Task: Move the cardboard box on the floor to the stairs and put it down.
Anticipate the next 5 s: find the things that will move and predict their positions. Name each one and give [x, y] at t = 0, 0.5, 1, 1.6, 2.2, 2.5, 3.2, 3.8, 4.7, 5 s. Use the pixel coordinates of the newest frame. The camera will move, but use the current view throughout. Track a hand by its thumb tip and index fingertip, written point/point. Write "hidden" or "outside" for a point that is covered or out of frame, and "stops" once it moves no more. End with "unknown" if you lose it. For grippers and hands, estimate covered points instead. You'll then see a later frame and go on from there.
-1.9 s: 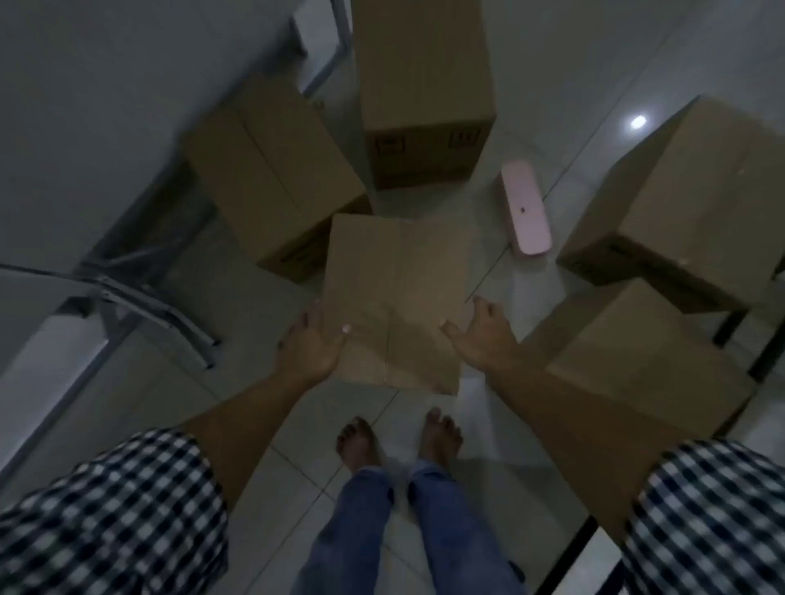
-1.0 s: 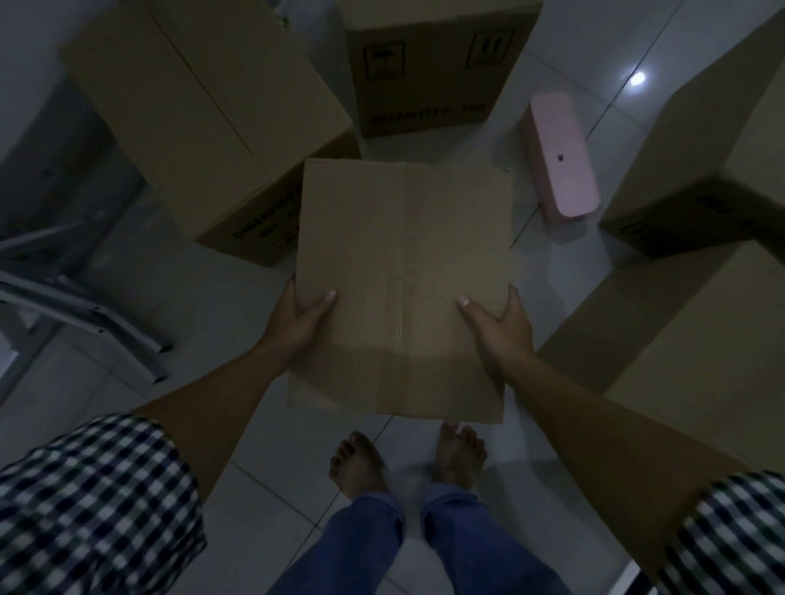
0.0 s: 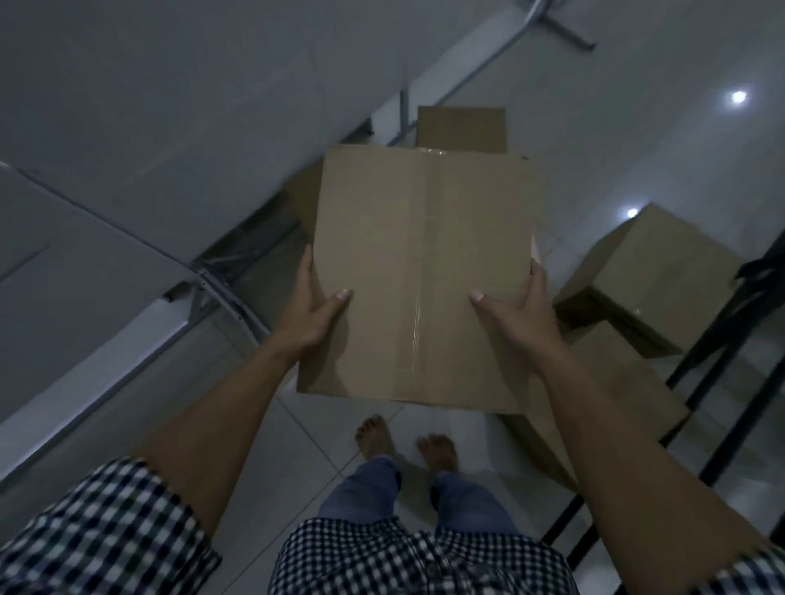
brown cardboard box: [423, 276] [271, 304] outside outside outside outside outside outside outside outside
left hand: [348, 290]/[310, 247] [196, 367]/[117, 342] outside outside unknown
right hand: [476, 290]/[524, 251] [325, 286]/[355, 208] outside outside outside outside outside outside outside outside

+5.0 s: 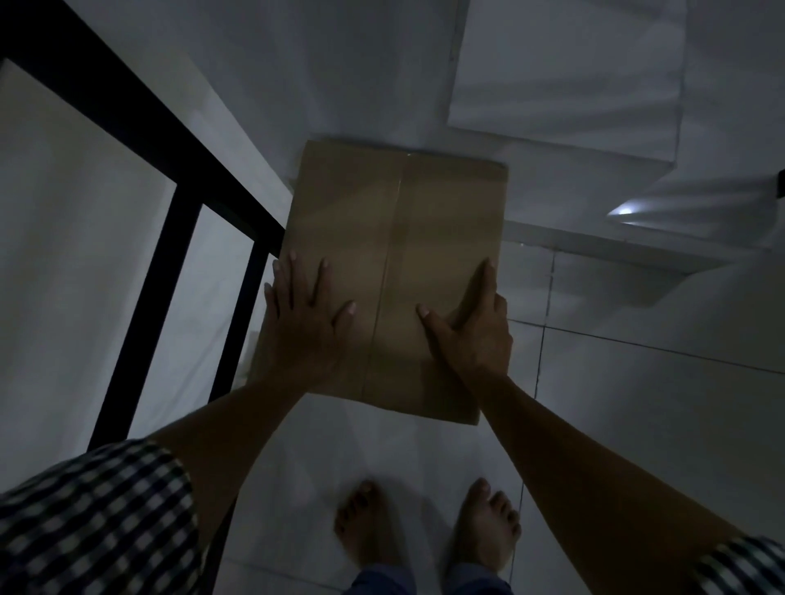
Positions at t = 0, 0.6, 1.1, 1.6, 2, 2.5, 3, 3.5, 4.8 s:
brown cardboard box: [385, 277] [387, 274] [404, 297] stops
left hand: [351, 303]/[321, 263] [352, 304]/[323, 263] [622, 538]/[544, 367] unknown
right hand: [417, 307]/[494, 262] [413, 307]/[489, 262] [773, 563]/outside unknown

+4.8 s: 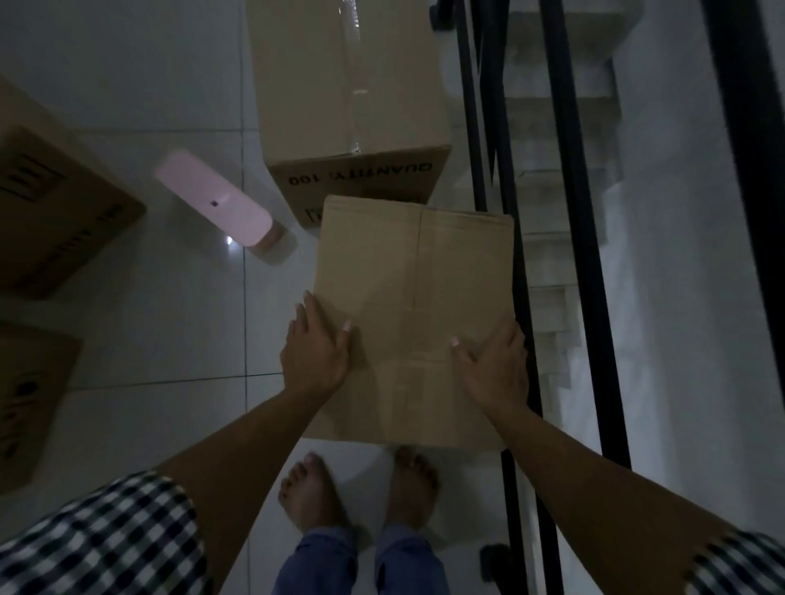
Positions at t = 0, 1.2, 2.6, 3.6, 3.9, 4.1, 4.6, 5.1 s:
brown cardboard box: [413, 321] [337, 322] hidden hidden hidden hidden hidden hidden
left hand: [350, 320]/[303, 291] [201, 381]/[132, 324] unknown
right hand: [454, 337]/[513, 312] [417, 346]/[498, 274] unknown

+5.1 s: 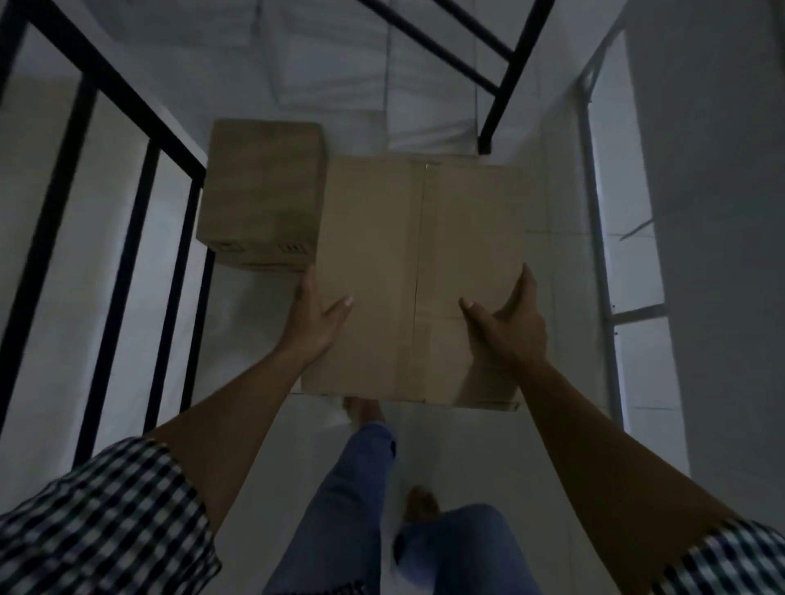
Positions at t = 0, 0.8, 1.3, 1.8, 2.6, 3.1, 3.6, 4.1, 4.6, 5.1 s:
brown cardboard box: [420, 280] [386, 243] [375, 235] [373, 230] [369, 189] [374, 198] [374, 198] hidden hidden hidden
left hand: [352, 295]/[322, 261] [351, 251]/[325, 235] [367, 272]/[355, 246] [370, 295]/[363, 258] [357, 251]/[359, 211] [402, 229]/[392, 195] [583, 339]/[598, 276] outside unknown
right hand: [464, 298]/[523, 264] [413, 247]/[445, 226] [392, 256]/[421, 228] [392, 297]/[405, 249] [387, 253]/[396, 203] [407, 215]/[440, 189] [600, 348]/[696, 345] outside unknown

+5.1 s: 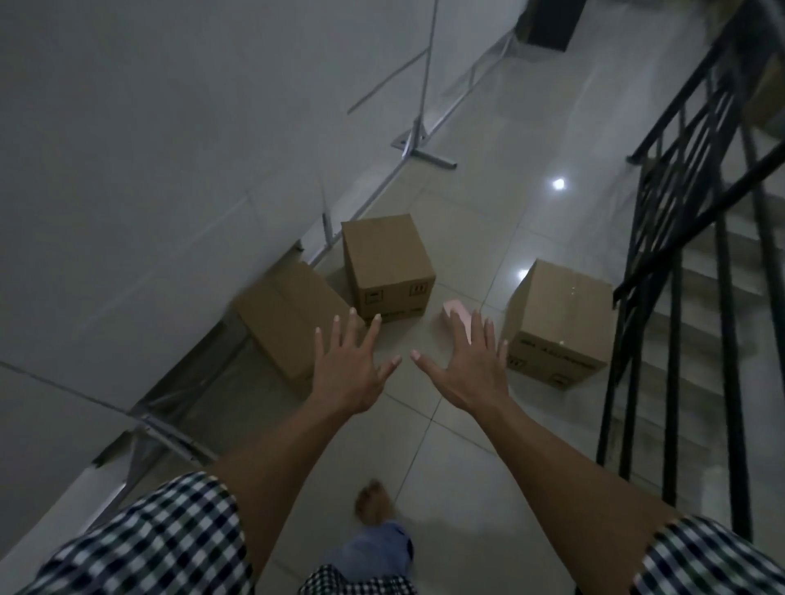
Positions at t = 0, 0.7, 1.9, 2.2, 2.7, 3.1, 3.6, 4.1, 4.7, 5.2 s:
brown cardboard box: [292, 321] [292, 321] [292, 321] [300, 319] [300, 320] [295, 297] [288, 250] [257, 295] outside outside
left hand: [398, 352]/[375, 314] [329, 276]/[298, 265] [294, 336]/[270, 334] [287, 339]/[259, 339] [283, 336]/[257, 343] [281, 312]/[251, 328] [273, 266]/[231, 288] [260, 326]/[212, 362] outside outside
right hand: [415, 351]/[458, 308] [353, 256]/[367, 233] [313, 306]/[323, 286] [317, 312]/[326, 288] [318, 310]/[334, 290] [314, 283]/[329, 260] [315, 221]/[322, 193] [292, 249]/[268, 212] [254, 555]/[136, 487] outside

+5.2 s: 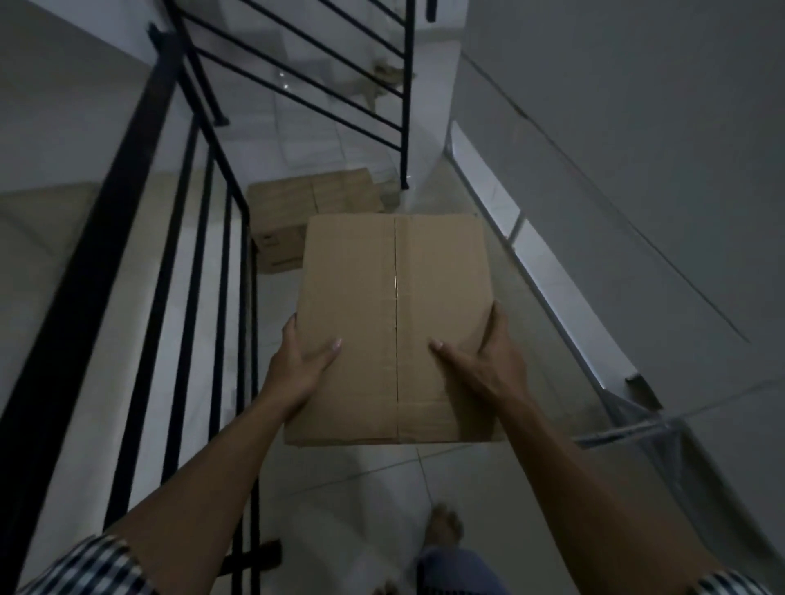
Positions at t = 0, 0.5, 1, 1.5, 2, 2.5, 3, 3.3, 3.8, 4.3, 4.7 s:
brown cardboard box: [396, 328] [350, 238] [303, 177] [282, 141] [276, 144] [273, 158] [271, 155] [265, 149] [264, 147] [263, 139] [263, 139]
left hand: [340, 335]/[302, 308] [308, 243]/[271, 236] [269, 182]/[241, 179] [251, 141]/[229, 140] [252, 142]/[233, 148] [252, 162]/[230, 162] [274, 193]/[265, 172] [264, 186]/[258, 165] [260, 183]/[255, 161] [265, 159]/[256, 145] [287, 119]/[277, 107]
right hand: [432, 341]/[494, 299] [377, 234]/[421, 208] [323, 168]/[358, 150] [298, 132]/[333, 121] [288, 135]/[316, 133] [284, 150]/[308, 144] [286, 182]/[289, 161] [278, 178]/[281, 155] [274, 177]/[277, 155] [273, 151]/[281, 134] [297, 122]/[311, 105]

